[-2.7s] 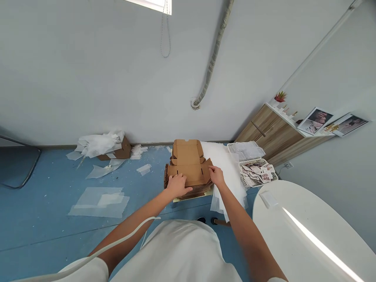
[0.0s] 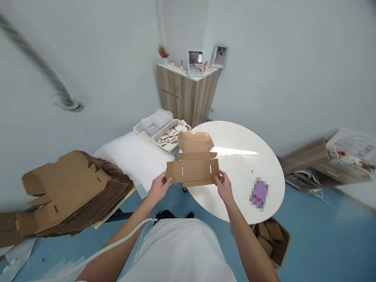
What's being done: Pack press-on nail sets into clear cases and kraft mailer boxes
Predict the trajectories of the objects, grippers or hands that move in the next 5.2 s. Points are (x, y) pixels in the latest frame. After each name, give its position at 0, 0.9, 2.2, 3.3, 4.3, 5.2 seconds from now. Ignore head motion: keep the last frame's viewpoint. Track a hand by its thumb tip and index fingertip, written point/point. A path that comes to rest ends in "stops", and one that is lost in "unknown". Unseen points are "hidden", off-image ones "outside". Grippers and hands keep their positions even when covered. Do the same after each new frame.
kraft mailer box: (196, 164) (214, 183) (217, 179) (216, 177) (212, 178) (207, 181)
left hand: (172, 179)/(173, 175) (195, 179)/(198, 174) (204, 189)/(212, 177) (197, 186)/(210, 170) (200, 183)/(199, 164) (195, 180)/(196, 177)
right hand: (217, 177)/(217, 171) (231, 205)/(230, 198) (236, 180)/(234, 183) (230, 182)/(230, 177) (211, 198)/(218, 179) (201, 203)/(213, 181)

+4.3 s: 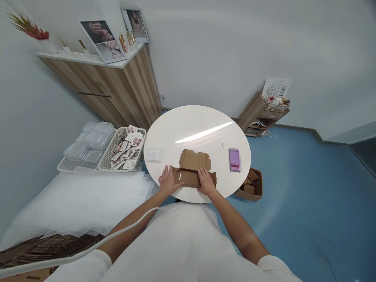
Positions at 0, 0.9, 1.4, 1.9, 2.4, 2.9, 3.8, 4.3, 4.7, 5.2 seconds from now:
kraft mailer box: (192, 172) (190, 175) (191, 175) (191, 175) (195, 173) (195, 172) (200, 166) (203, 162) (202, 162) (206, 157)
left hand: (183, 183)/(173, 166) (177, 183)/(176, 179) (177, 185)/(176, 179) (180, 196)/(182, 171) (185, 196)/(185, 169) (187, 195)/(183, 170) (200, 183)/(192, 168) (203, 174)/(195, 163) (201, 173)/(191, 164) (162, 163)/(155, 157)
right hand: (199, 189)/(198, 169) (192, 200)/(194, 174) (193, 200)/(194, 174) (195, 195)/(196, 173) (210, 180)/(209, 178) (206, 182)/(206, 183) (213, 176)/(214, 173) (213, 170)/(217, 164) (213, 168)/(219, 162) (190, 161)/(195, 152)

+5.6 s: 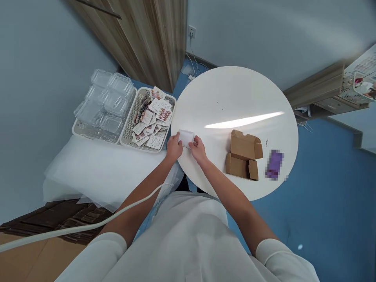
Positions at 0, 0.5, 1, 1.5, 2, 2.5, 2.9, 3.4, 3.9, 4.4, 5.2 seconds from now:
kraft mailer box: (243, 157) (243, 157) (243, 157) (243, 157) (243, 157) (245, 160) (243, 160) (246, 171) (239, 174) (237, 173) (242, 174)
white foam-wrapped nail case: (186, 139) (197, 146) (249, 167) (243, 172) (247, 177) (248, 178) (248, 178) (248, 178) hidden hidden hidden
left hand: (181, 142)/(179, 133) (190, 149)/(189, 140) (238, 167)/(239, 156) (233, 179)/(234, 168) (236, 188)/(236, 177) (240, 186)/(239, 172) (231, 144)/(228, 146) (226, 155)/(233, 156) (232, 178)/(225, 165) (225, 176)/(220, 166) (234, 177)/(231, 167)
right hand: (190, 143)/(195, 136) (203, 150)/(205, 142) (252, 171)/(254, 162) (243, 178)/(242, 168) (251, 176)/(249, 168) (268, 156)/(258, 157) (274, 156)/(259, 154) (279, 171)/(263, 165) (254, 182)/(253, 171) (250, 183)/(251, 173) (264, 180)/(256, 170)

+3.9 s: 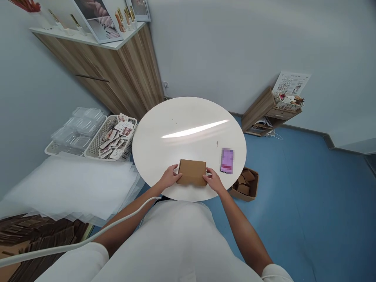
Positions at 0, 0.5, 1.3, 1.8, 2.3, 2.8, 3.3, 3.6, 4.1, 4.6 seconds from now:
kraft mailer box: (192, 172) (192, 172) (192, 170) (191, 170) (187, 173) (179, 173) (180, 176) (182, 176) (221, 189) (281, 191)
left hand: (182, 174)/(179, 165) (179, 175)/(176, 168) (182, 171)/(181, 165) (180, 171)/(181, 162) (173, 170)/(174, 166) (166, 181)/(168, 171) (171, 178)/(169, 167) (172, 180)/(172, 167) (214, 187)/(210, 175) (276, 192)/(270, 182)
right hand: (204, 175)/(206, 168) (203, 178)/(206, 171) (207, 169)/(205, 165) (206, 167)/(203, 165) (201, 178)/(200, 170) (186, 187)/(190, 177) (188, 182)/(193, 175) (188, 186)/(196, 176) (230, 192)/(234, 185) (284, 200)/(295, 198)

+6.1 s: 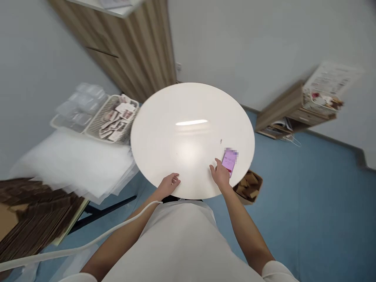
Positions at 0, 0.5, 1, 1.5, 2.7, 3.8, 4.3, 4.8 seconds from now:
card of pink press-on nails: hidden hidden hidden (112, 118) (103, 123) (162, 165) (160, 163) (150, 160)
left hand: (180, 180)/(180, 177) (132, 159)/(132, 155) (105, 133)/(103, 128) (108, 124)/(109, 118) (94, 127)/(97, 129) (154, 170)/(156, 171) (152, 168)/(155, 160) (139, 163)/(146, 151)
right hand: (212, 165)/(216, 159) (159, 152)/(159, 142) (119, 131)/(120, 122) (111, 121)/(110, 111) (108, 128)/(106, 126) (167, 166)/(168, 163) (163, 172)/(167, 155) (148, 172)/(157, 153)

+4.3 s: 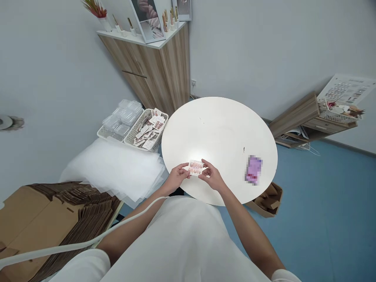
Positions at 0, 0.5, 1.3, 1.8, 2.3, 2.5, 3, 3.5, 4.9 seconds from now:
card of pink press-on nails: (196, 168) (187, 165) (179, 164) (177, 164) (173, 157) (171, 152) (171, 150) stops
left hand: (191, 172)/(190, 165) (179, 167)/(182, 157) (173, 168)/(176, 157) (173, 169)/(173, 159) (169, 163)/(170, 153) (167, 158)/(168, 149) (166, 156)/(167, 147) (164, 161)/(164, 154) (102, 156)/(106, 151)
right hand: (200, 176)/(201, 161) (187, 175)/(192, 159) (180, 171)/(183, 158) (176, 171)/(185, 160) (170, 162)/(178, 153) (169, 157)/(176, 149) (169, 155)/(175, 147) (175, 162)/(178, 155) (123, 148)/(124, 146)

